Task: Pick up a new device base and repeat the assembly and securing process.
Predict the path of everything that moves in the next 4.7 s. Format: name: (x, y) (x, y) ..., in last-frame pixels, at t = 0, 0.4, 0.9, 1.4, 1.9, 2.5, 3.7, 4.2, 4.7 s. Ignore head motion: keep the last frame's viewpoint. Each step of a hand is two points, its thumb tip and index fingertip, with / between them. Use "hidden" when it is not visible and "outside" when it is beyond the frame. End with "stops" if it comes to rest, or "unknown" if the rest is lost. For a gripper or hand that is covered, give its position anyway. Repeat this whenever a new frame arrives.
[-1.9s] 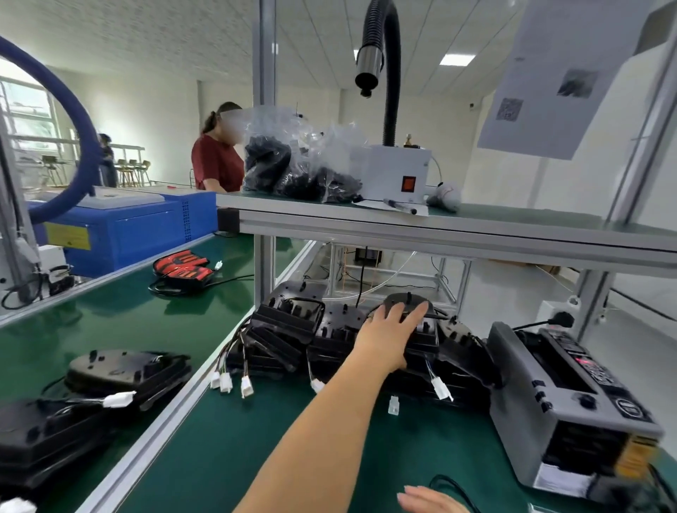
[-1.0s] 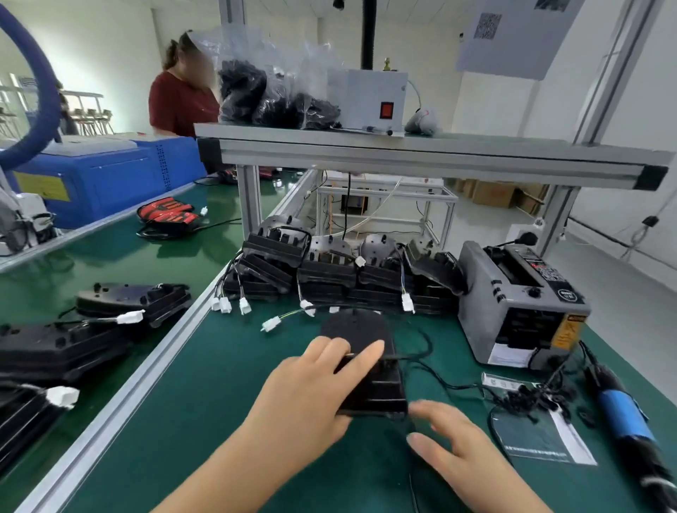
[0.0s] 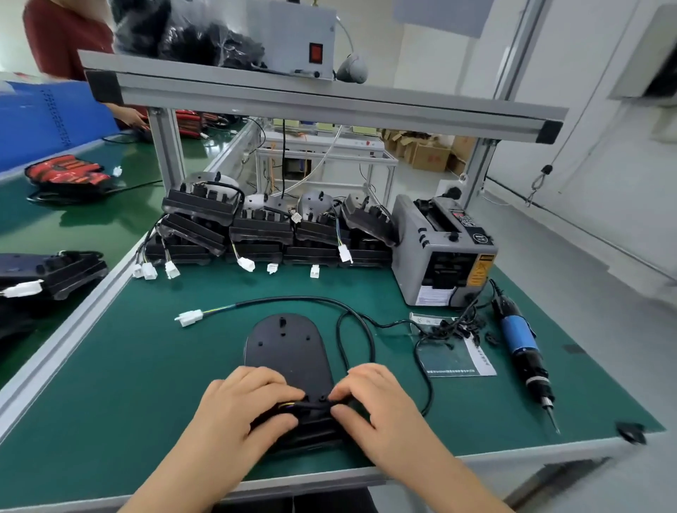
small black cable clamp: hidden hidden hidden hidden (427, 333) (314, 391) (316, 407) (305, 400) (303, 399)
left hand: (296, 418)/(308, 399) (300, 408)/(310, 398) (295, 408)/(311, 403) (294, 408)/(312, 395) (303, 409)/(303, 401) (313, 403)/(311, 395) (305, 405)/(302, 413) (294, 405)/(299, 409) (295, 402)/(298, 397)
right hand: (331, 405)/(328, 398) (447, 339)/(437, 339) (459, 327)/(461, 328) (462, 331)/(461, 333) (440, 329)/(428, 327) (317, 394)/(314, 389) (320, 413)/(321, 415) (306, 404)/(304, 404) (310, 395)/(307, 396)

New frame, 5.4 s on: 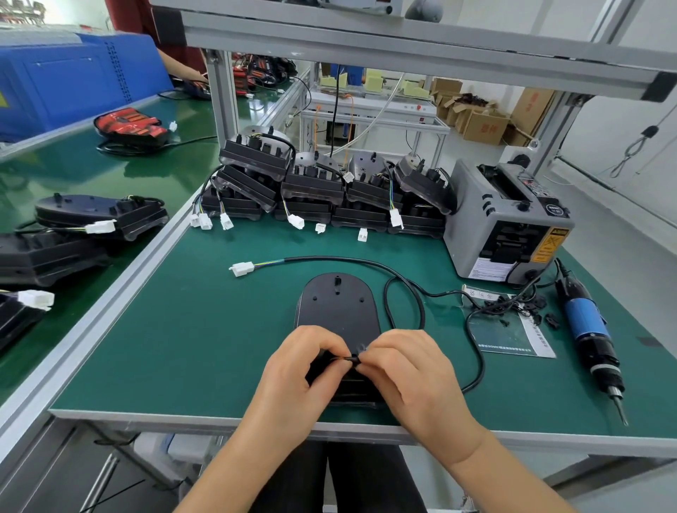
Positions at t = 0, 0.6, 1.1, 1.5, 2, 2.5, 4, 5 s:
left hand: (346, 362)/(349, 353) (373, 375)/(367, 364) (363, 371)/(360, 359) (351, 363)/(351, 365) (346, 363)/(346, 369) (345, 362)/(345, 369) (335, 362)/(341, 362) (344, 366)/(340, 354)
right hand: (363, 354)/(363, 350) (367, 361)/(360, 359) (366, 366)/(359, 364) (366, 365)/(358, 364) (510, 318)/(508, 307) (506, 321)/(503, 322) (345, 352)/(348, 354) (347, 356)/(351, 356)

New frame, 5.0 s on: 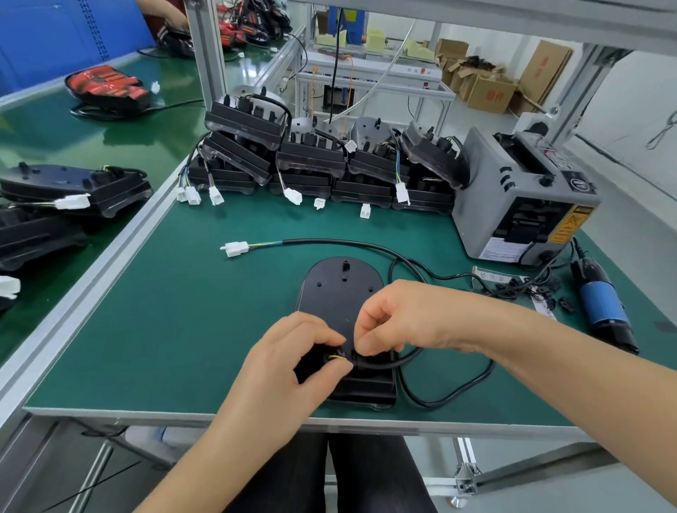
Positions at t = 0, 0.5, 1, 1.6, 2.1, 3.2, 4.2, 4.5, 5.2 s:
blue and black electric screwdriver: (602, 305) (602, 305) (602, 305) (602, 305) (602, 305) (488, 196) (439, 178) (424, 169) (419, 172)
left hand: (348, 361)/(344, 348) (352, 365)/(356, 359) (352, 358)/(353, 357) (352, 356)/(351, 361) (351, 357)/(354, 365) (351, 359)/(354, 360) (351, 357)/(352, 358) (349, 356)/(351, 359) (350, 360)/(354, 365)
right hand: (351, 349)/(356, 350) (346, 351)/(352, 345) (347, 348)/(353, 345) (361, 315)/(365, 322) (582, 302)/(628, 316) (465, 183)/(467, 189) (414, 180)/(410, 181) (398, 179)/(394, 174) (383, 176)/(389, 172)

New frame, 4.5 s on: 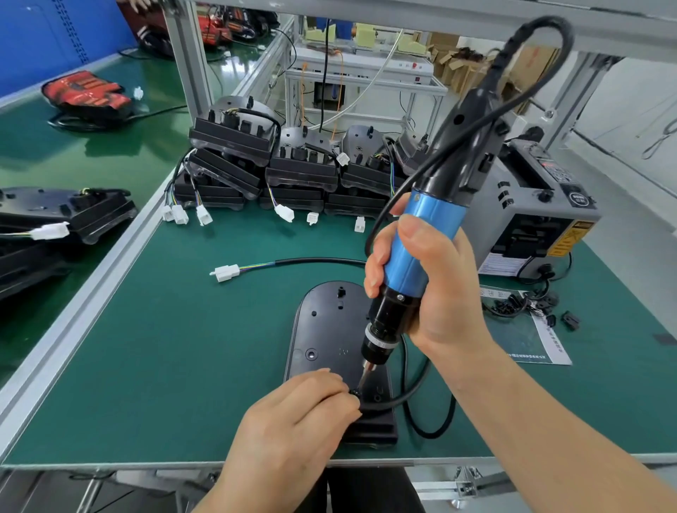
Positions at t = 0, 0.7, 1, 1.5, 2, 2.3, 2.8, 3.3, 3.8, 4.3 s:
blue and black electric screwdriver: (425, 243) (419, 238) (552, 245) (646, 313) (626, 322) (632, 328) stops
small black cable clamp: (355, 393) (356, 396) (358, 399) (361, 403) (365, 408) stops
left hand: (347, 398)/(349, 399) (348, 403)/(352, 407) (355, 405)/(360, 393) (359, 410)/(363, 408) (360, 416)/(359, 393) (358, 417)/(363, 399) (366, 414)/(368, 396) (363, 411)/(367, 397) (363, 411)/(366, 407) (349, 388)/(360, 386)
right hand: (395, 224)/(390, 215) (378, 217)/(384, 207) (517, 215)/(522, 219) (598, 288)/(628, 318) (577, 315)/(633, 317) (579, 317)/(633, 319) (585, 320)/(636, 315) (544, 244)/(541, 248) (533, 234)/(528, 240) (537, 234)/(542, 239)

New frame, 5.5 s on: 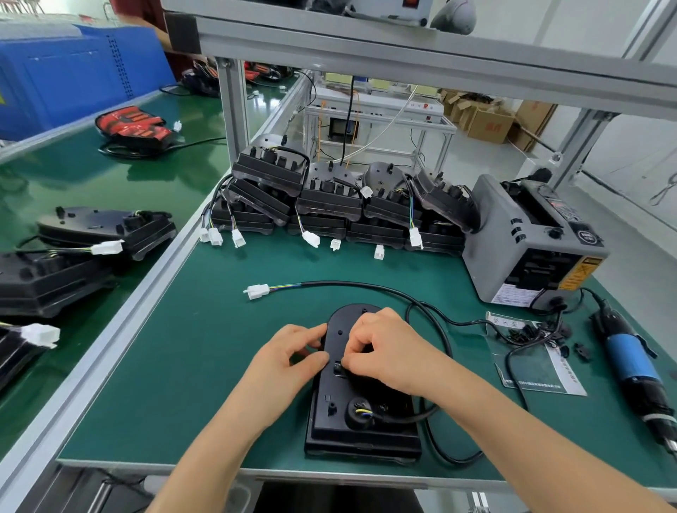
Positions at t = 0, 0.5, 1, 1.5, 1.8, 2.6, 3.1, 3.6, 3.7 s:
black device base with cable and white plug: (361, 385) (360, 386) (361, 385) (360, 384) (360, 382) (372, 353) (383, 341) (374, 319) (369, 314)
left hand: (326, 352)/(340, 326) (339, 358)/(343, 326) (341, 361)/(354, 330) (351, 351)/(348, 334) (322, 334)/(327, 321) (347, 349)/(344, 335) (243, 288)/(226, 277) (322, 318)/(330, 331) (325, 319)/(344, 333)
right hand: (346, 358)/(355, 369) (340, 358)/(343, 367) (340, 357)/(347, 358) (370, 341)/(348, 345) (384, 331)/(369, 329) (403, 344)/(403, 323) (405, 326)/(397, 321) (397, 303)/(400, 287) (393, 297)/(401, 278)

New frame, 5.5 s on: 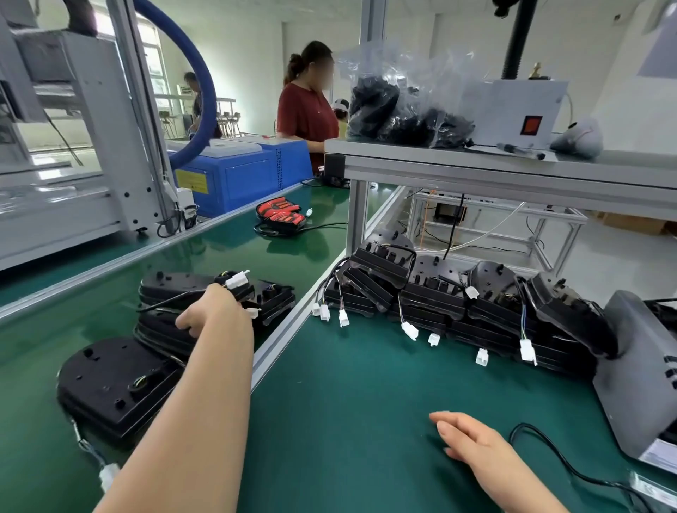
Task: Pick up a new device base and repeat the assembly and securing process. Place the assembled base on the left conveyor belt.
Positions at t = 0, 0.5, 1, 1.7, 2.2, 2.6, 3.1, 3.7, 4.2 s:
black device base with cable and white plug: (383, 259) (383, 259) (383, 259) (389, 257) (411, 273) (463, 405) (469, 459) (464, 469) (467, 474)
right hand: (436, 430)/(426, 422) (437, 429)/(428, 421) (440, 428)/(431, 419) (463, 419)/(454, 409) (486, 438)/(475, 427) (511, 427)/(508, 390) (502, 496)/(503, 438) outside/(500, 460) (524, 493)/(519, 473)

